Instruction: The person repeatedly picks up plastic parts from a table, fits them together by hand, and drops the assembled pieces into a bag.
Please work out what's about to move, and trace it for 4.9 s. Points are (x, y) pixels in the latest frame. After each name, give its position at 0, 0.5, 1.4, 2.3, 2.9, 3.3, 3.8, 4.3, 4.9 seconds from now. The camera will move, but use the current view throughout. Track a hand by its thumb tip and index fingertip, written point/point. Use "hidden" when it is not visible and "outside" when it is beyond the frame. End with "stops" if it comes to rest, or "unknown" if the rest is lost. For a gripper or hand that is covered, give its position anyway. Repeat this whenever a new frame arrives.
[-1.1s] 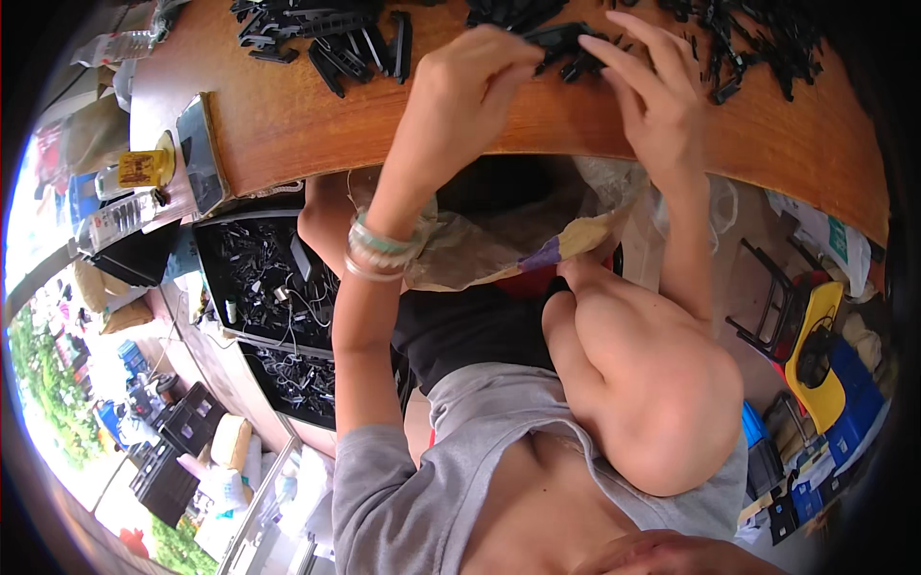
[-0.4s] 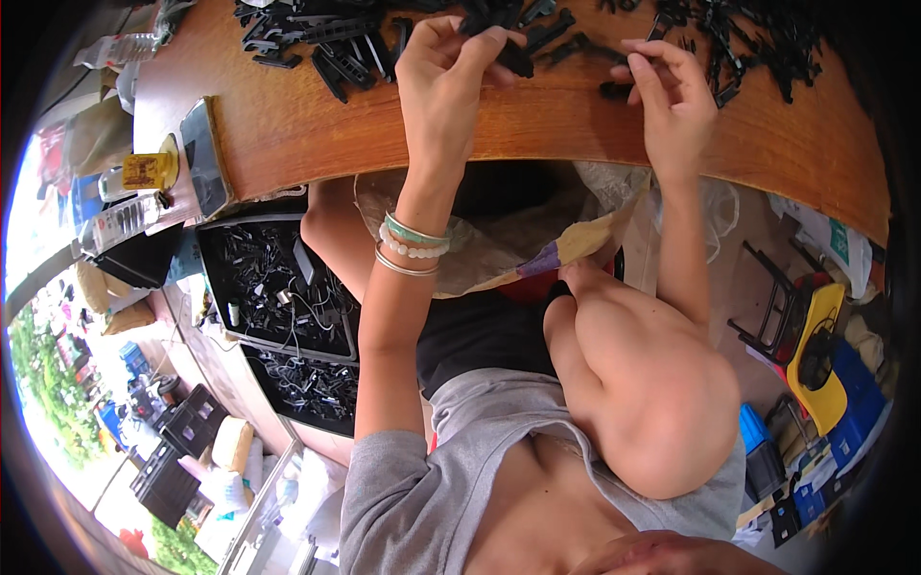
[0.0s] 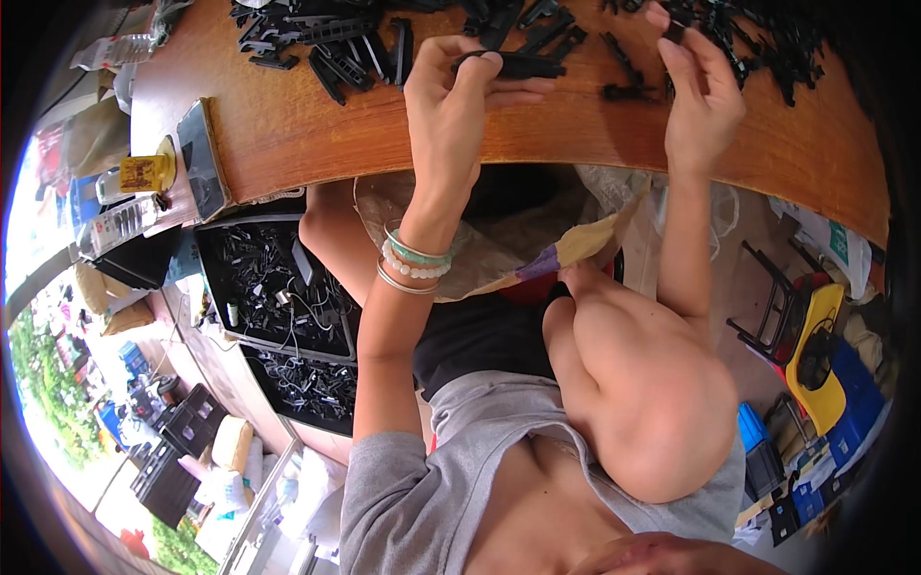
black plastic clip housing: (515, 65) (556, 88) (568, 151) (548, 171) (570, 191) (545, 173) hidden hidden hidden
thin black plastic insert: (673, 30) (581, 115) (603, 149) hidden hidden hidden hidden hidden hidden
thin black plastic insert: (626, 92) (626, 92) (626, 92) (626, 92) (626, 92) (626, 92) (626, 92) (630, 105) (537, 155)
left hand: (486, 48)/(483, 55) (536, 96)/(541, 84) (562, 172)/(567, 131) (538, 199)/(539, 155) (566, 221)/(554, 184) (546, 212)/(539, 175) (546, 200)/(523, 170) (531, 35)/(520, 28) (509, 92)/(522, 91)
right hand: (663, 43)/(664, 22) (583, 120)/(583, 104) (571, 159)/(583, 120) (550, 186)/(548, 138) (577, 183)/(557, 161) (553, 197)/(532, 149) (604, 148)/(583, 147) (623, 102)/(626, 91) (558, 137)/(542, 126)

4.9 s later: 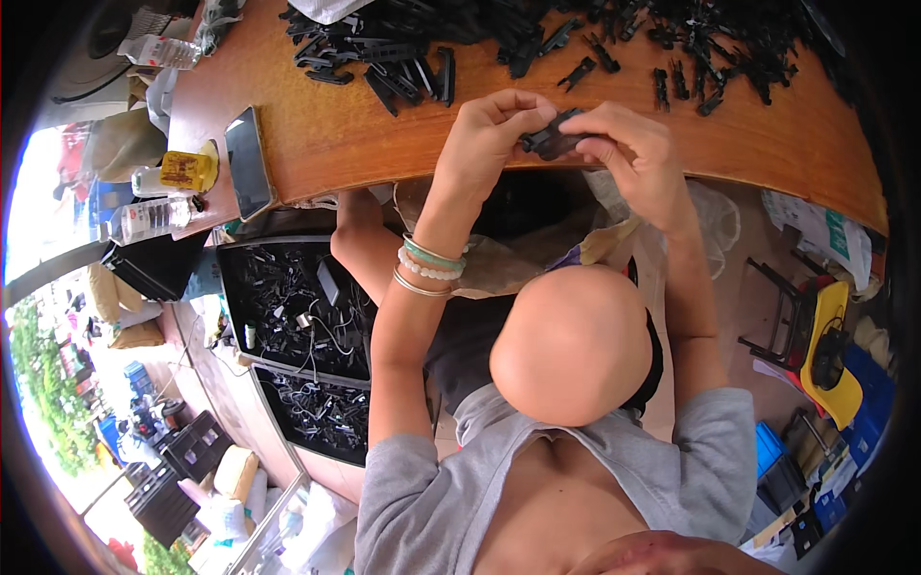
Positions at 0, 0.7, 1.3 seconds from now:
left hand: (545, 104)/(553, 106) (540, 105)/(553, 119) (565, 162)/(560, 125)

